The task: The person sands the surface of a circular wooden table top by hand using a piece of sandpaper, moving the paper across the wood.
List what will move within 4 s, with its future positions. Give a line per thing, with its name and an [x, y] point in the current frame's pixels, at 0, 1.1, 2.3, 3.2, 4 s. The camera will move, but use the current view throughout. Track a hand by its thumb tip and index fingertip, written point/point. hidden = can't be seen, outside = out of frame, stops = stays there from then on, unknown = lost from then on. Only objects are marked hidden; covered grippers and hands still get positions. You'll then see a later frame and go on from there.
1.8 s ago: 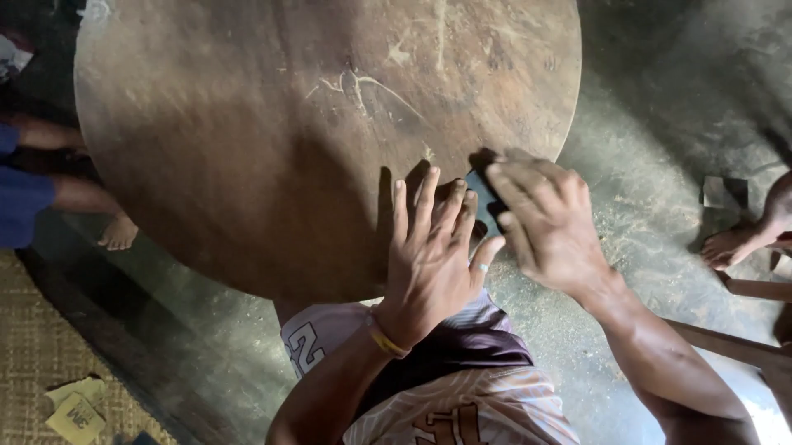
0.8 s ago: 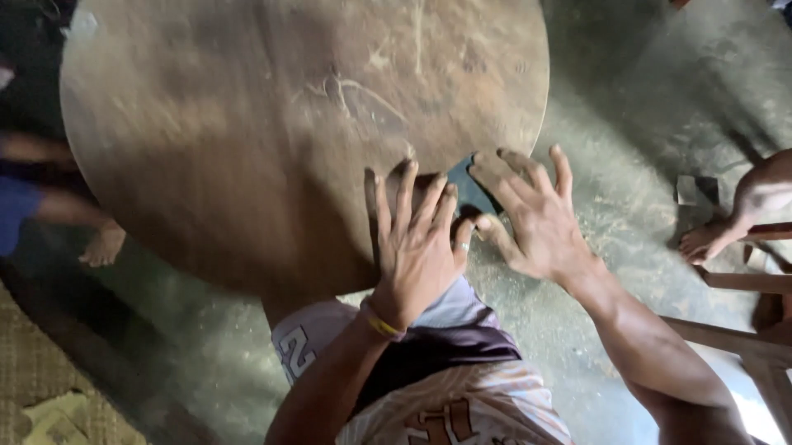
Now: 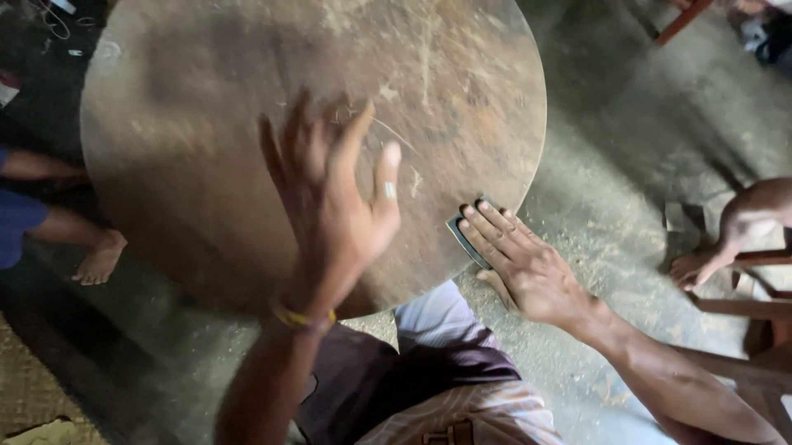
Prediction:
dark folded sandpaper piece: [474, 231] [480, 169] outside [397, 56] hidden
left hand: [394, 144]/[370, 108] [460, 171]/[446, 139] [450, 163]/[448, 164] [459, 203]/[427, 190] [383, 104]/[376, 143]
right hand: [475, 273]/[463, 224] [484, 193]/[478, 163] outside [400, 73]/[387, 37] [443, 121]/[456, 86]

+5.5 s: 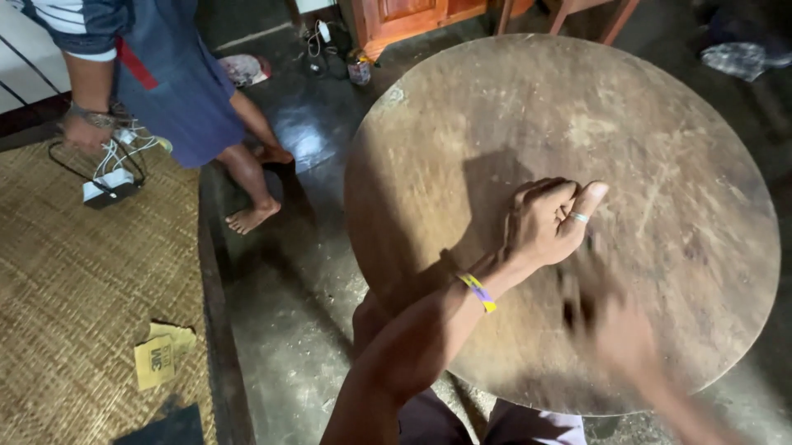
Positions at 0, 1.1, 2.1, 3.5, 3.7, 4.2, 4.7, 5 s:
dark folded sandpaper piece: [582, 274] [539, 52] [578, 323] [576, 378] [569, 347] [534, 73] [533, 64] [554, 137]
left hand: [597, 190]/[558, 219] [570, 159]/[533, 196] [514, 145]/[542, 173] [541, 153]/[538, 177] [560, 157]/[556, 177] [588, 185]/[584, 198] [601, 186]/[589, 182] [590, 172]/[585, 178]
right hand: [566, 288]/[573, 241] [537, 53]/[538, 40] [581, 351]/[576, 303] [590, 420]/[563, 384] [568, 397]/[547, 350] [524, 76]/[523, 56] [527, 70]/[533, 47] [538, 251]/[554, 243]

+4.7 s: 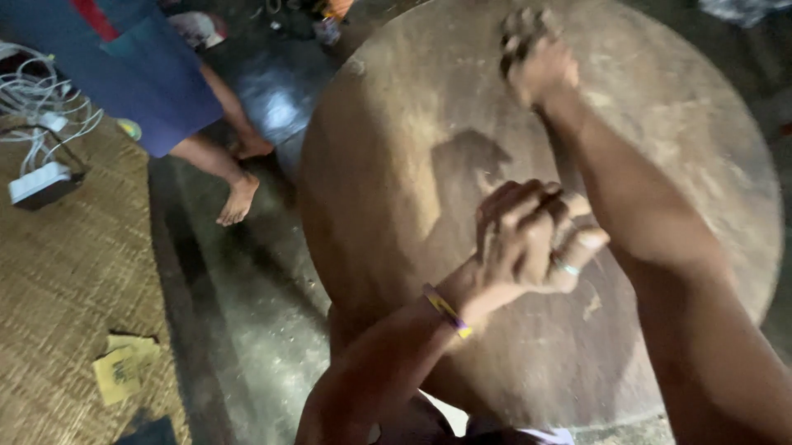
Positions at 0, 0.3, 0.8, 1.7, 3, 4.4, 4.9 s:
dark folded sandpaper piece: [520, 35] [543, 130] [602, 372] [612, 73] [648, 65] [699, 274] [695, 239]
left hand: [602, 231]/[586, 214] [587, 207]/[581, 207] [612, 261]/[616, 280] [580, 248]/[568, 278] [594, 267]/[598, 292] [543, 218]/[566, 249] [565, 240]/[581, 272]
right hand: [513, 43]/[520, 12] [524, 258]/[542, 247] [605, 414]/[599, 351] [602, 88]/[599, 78] [646, 63]/[647, 73] [679, 286]/[685, 293] [664, 259]/[683, 227]

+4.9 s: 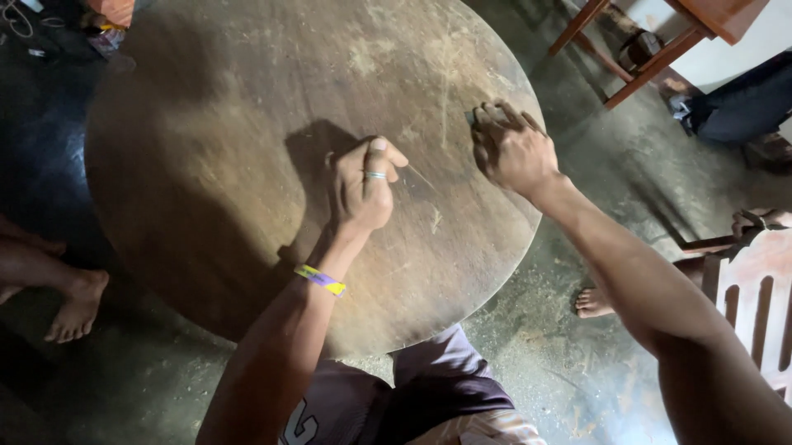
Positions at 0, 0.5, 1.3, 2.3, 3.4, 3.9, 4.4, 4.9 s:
dark folded sandpaper piece: [485, 122] [512, 214] [497, 137] hidden hidden hidden hidden [506, 168]
left hand: [375, 141]/[402, 167] [378, 150]/[406, 174] [390, 150]/[413, 174] [354, 127]/[367, 140] [375, 148]/[383, 118] [243, 220]/[223, 204] [398, 77]/[409, 73] [375, 42]/[399, 78]
right hand: [472, 145]/[476, 117] [507, 225]/[504, 201] [500, 159]/[512, 171] unknown

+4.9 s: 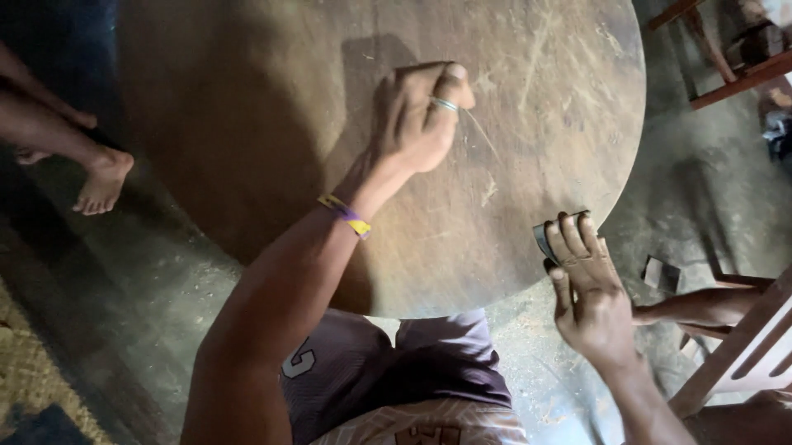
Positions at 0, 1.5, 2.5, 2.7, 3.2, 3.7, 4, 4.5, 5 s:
dark folded sandpaper piece: [557, 237] [579, 184] [609, 34] [614, 171] [608, 44] outside [627, 100] [625, 69] outside
left hand: [451, 69]/[466, 108] [493, 55]/[482, 102] [502, 44]/[484, 88] [517, 56]/[498, 95] [525, 54]/[496, 93] [504, 31]/[469, 79] [510, 38]/[502, 78] [524, 55]/[492, 96] [507, 44]/[480, 88]
right hand: [555, 262]/[554, 221] [569, 206]/[571, 164] [603, 49]/[605, 6] [612, 187]/[610, 145] [606, 57]/[603, 21] outside [633, 109]/[627, 69] [623, 86]/[623, 47] outside

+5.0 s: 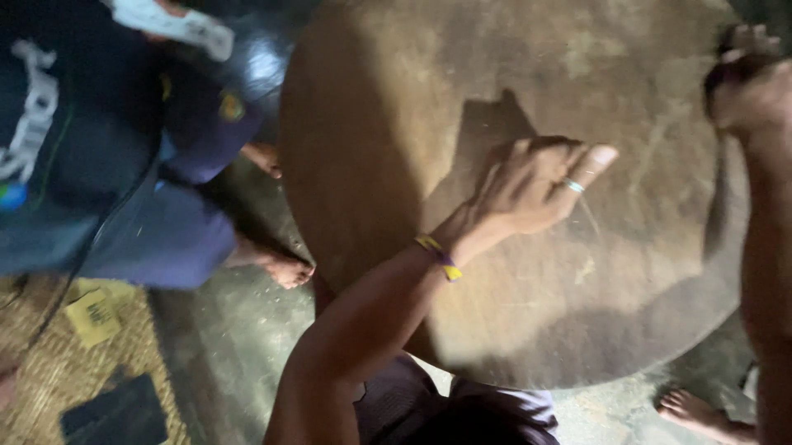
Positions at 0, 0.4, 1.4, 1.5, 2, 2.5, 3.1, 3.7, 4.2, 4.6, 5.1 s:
dark folded sandpaper piece: [733, 47] [717, 175] hidden hidden [709, 285] [727, 71] [734, 161] [720, 227] [713, 43] [709, 211] [711, 230]
left hand: [602, 160]/[567, 185] [608, 155]/[592, 177] [638, 164]/[618, 182] [639, 172]/[617, 189] [656, 195]/[617, 218] [689, 231]/[617, 245] [671, 213]/[606, 229] [698, 249]/[627, 262] [657, 217]/[601, 236] [653, 196]/[650, 203] [665, 200]/[622, 214]
right hand: [731, 54]/[726, 40] [713, 198]/[711, 160] unknown

